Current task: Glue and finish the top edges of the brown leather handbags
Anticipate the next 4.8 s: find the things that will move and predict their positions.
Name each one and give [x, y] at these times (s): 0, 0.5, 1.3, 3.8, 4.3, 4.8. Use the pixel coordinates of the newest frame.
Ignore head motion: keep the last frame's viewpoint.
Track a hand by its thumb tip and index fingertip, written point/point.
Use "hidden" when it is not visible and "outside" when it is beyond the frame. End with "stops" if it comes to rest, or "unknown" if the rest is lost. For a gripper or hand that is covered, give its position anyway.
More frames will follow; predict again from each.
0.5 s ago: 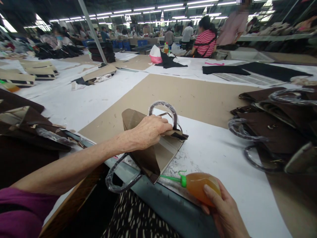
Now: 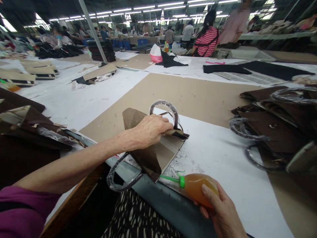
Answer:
brown leather handbag: [151, 145] [151, 144] [153, 144] [169, 137] [177, 136] [176, 143]
amber glue bottle with green nozzle: [200, 189] [200, 189] [207, 173] hidden hidden [271, 97]
left hand: [161, 130]/[166, 133] [163, 130]/[167, 133] [161, 124]/[167, 128] [203, 164]/[195, 161] [180, 139]/[187, 136] [168, 123]/[167, 110]
right hand: [203, 182]/[198, 179] [205, 182]/[200, 179] [206, 173]/[216, 167] unknown

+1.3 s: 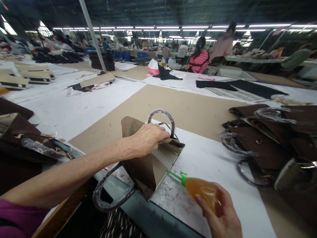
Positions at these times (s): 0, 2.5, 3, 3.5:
brown leather handbag: [148, 160] [164, 153] [171, 153] [170, 160]
amber glue bottle with green nozzle: [201, 192] hidden hidden [252, 124]
left hand: [156, 139]/[162, 143] [197, 184]/[188, 181] [175, 156]/[181, 153] [163, 139]/[162, 126]

